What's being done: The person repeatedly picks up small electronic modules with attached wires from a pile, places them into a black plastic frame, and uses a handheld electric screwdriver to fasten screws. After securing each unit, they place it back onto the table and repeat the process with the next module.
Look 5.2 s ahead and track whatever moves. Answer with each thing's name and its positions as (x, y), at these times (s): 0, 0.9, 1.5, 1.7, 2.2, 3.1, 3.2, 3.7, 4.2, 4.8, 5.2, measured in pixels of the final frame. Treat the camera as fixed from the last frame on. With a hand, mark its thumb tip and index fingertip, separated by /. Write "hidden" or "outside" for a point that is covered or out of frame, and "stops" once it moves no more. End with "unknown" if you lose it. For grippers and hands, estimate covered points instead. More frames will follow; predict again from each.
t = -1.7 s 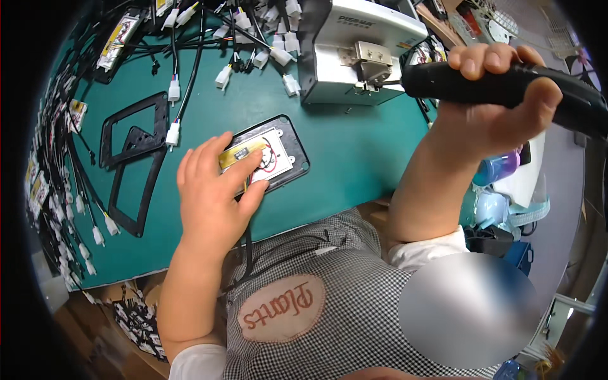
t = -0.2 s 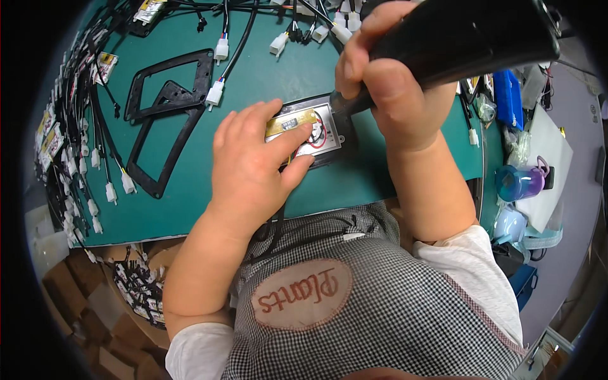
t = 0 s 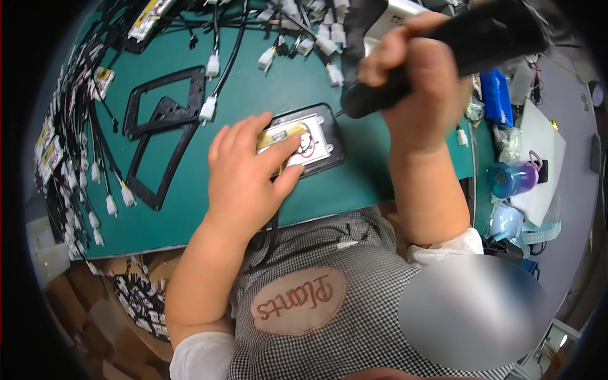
black electric screwdriver: (445, 55) (470, 113) (443, 103) (442, 124) (529, 96) (493, 128) (494, 137) (477, 162) (422, 166) (288, 161) (244, 151)
wired electronic module in black frame: (295, 142) (294, 140) (296, 142) (296, 142) (295, 142) (297, 142) (298, 142) (281, 150) (281, 150) (266, 148) (252, 148)
left hand: (289, 169)/(292, 140) (290, 167)/(292, 139) (292, 167)/(294, 140) (292, 168)/(292, 139) (287, 169)/(289, 140) (291, 165)/(291, 136) (301, 165)/(300, 134) (327, 184)/(331, 194) (285, 201)/(289, 183) (252, 179)/(245, 150) (259, 176)/(249, 147)
right hand: (469, 60)/(422, 25) (525, 145)/(465, 62) (396, 153)/(374, 69) (388, 162)/(384, 79) (575, 115)/(548, 68) (542, 156)/(523, 100) (552, 177)/(534, 113) (559, 204)/(531, 124) (547, 218)/(487, 98) (316, 205)/(267, 87) (211, 234)/(208, 121)

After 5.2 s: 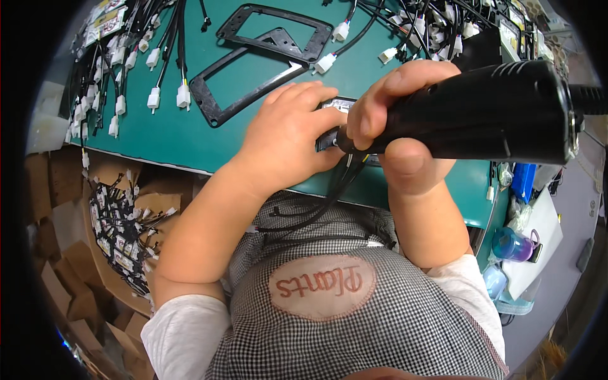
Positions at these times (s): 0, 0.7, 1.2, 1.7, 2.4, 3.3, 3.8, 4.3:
black electric screwdriver: (461, 114) (527, 153) (529, 157) (532, 156) (523, 151) (508, 135) (510, 139) (506, 133)
wired electronic module in black frame: (342, 119) (375, 133) hidden hidden hidden hidden hidden hidden
black plastic frame: hidden hidden hidden hidden hidden (362, 128) (369, 114) (358, 133)
left hand: (333, 146)/(341, 117) (340, 167)/(354, 114) unknown
right hand: (384, 158)/(403, 72) (556, 188)/(531, 117) (559, 194)/(536, 134) (541, 205)/(518, 130) (548, 195)/(520, 128) (551, 150)/(532, 104) (552, 156)/(535, 107) (546, 151)/(520, 99)

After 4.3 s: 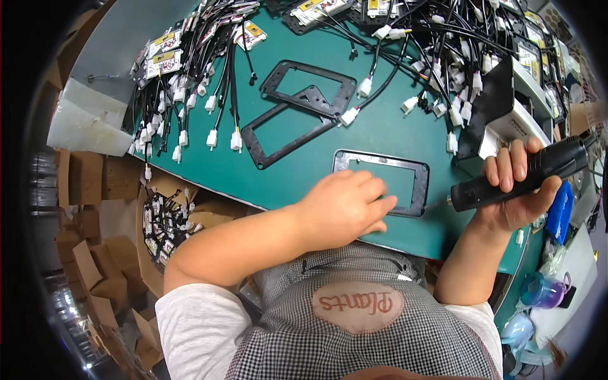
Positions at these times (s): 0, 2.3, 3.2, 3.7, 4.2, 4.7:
black electric screwdriver: (518, 175) (526, 178) (575, 221) (572, 206) (581, 212) (573, 190)
black plastic frame: (382, 180) (396, 184) (407, 192) stops
wired electronic module with yellow label: (249, 35) (400, 183) (407, 191) stops
left hand: (377, 216)/(388, 195) (382, 205)/(400, 183) (388, 210)/(404, 190) stops
right hand: (561, 189)/(532, 136) (571, 193)/(551, 147) unknown

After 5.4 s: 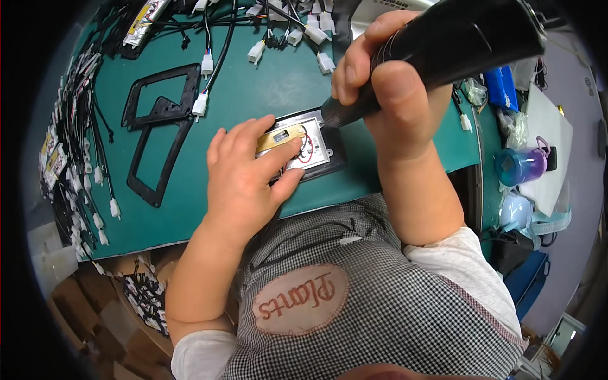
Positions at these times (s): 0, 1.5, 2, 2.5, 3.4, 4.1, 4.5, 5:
black electric screwdriver: (432, 55) (533, 62) (529, 60) (543, 83) (491, 105) (438, 114) (431, 103) (485, 89)
right hand: (384, 77)/(371, 30) (567, 73)/(535, 29) (570, 71)/(526, 25) (547, 100)/(516, 31) (560, 164)/(495, 46) (440, 188)/(380, 81) (422, 209)/(344, 98) (523, 100)/(480, 50)

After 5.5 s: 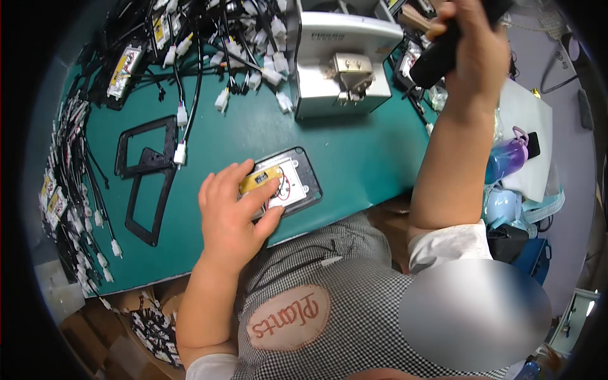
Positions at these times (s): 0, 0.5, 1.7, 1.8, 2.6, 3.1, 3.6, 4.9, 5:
black electric screwdriver: (456, 36) outside (415, 69) (401, 96) (209, 239) (202, 256) (201, 247) (397, 217) (409, 224)
black plastic frame: (278, 181) (279, 181) (276, 183) (273, 185) (252, 189) (250, 189) (248, 188) (255, 199) (255, 199)
wired electronic module with yellow label: (274, 183) (273, 181) (272, 184) (272, 185) (251, 190) (250, 189) (248, 188) (252, 201) (255, 200)
left hand: (271, 212)/(269, 184) (271, 211)/(269, 184) (268, 210)/(267, 181) (259, 210)/(259, 178) (247, 220)/(235, 183) (250, 219)/(236, 182) (250, 219)/(237, 183) (217, 215)/(226, 217) (219, 219)/(232, 220)
right hand: outside outside (464, 52)/(409, 12) (483, 101)/(391, 29) (226, 292)/(192, 192) (242, 324)/(185, 212) (228, 312)/(193, 207) (473, 282)/(403, 146) (472, 283)/(408, 156)

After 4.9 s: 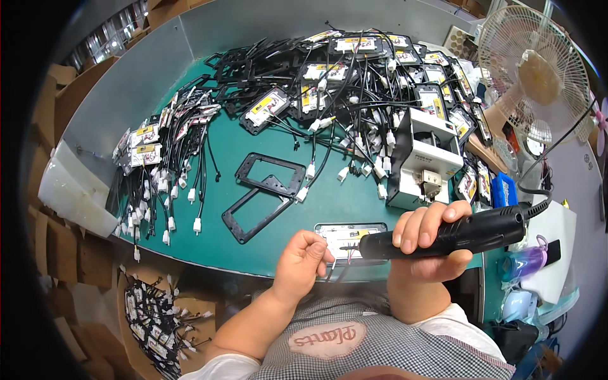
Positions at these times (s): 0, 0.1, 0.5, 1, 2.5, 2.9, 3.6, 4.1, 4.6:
black electric screwdriver: (445, 236) (448, 240) (448, 234) (451, 230) (375, 245) (353, 247) (417, 198) (452, 184) (480, 181)
black plastic frame: (351, 243) (351, 243) (351, 243) (351, 243) (349, 239) (341, 239) (350, 244) (350, 178) (429, 49)
wired electronic module with yellow label: (349, 242) (351, 242) (353, 239) (355, 239) (347, 239) (339, 238) (348, 243) (350, 177) (429, 49)
left hand: (322, 241)/(323, 246) (322, 243)/(326, 250) (330, 248)/(335, 255) (336, 249)/(340, 257) (325, 258)/(329, 236) (329, 258)/(329, 237) (332, 268)/(330, 240) (307, 204)/(332, 167) (426, 145)/(438, 113)
right hand: (474, 266)/(450, 211) (474, 269)/(451, 215) (467, 260)/(444, 215) (472, 255)/(443, 211) (407, 289)/(377, 217) (354, 289)/(346, 225) (419, 213)/(402, 183) (474, 188)/(442, 167) (495, 197)/(465, 170)

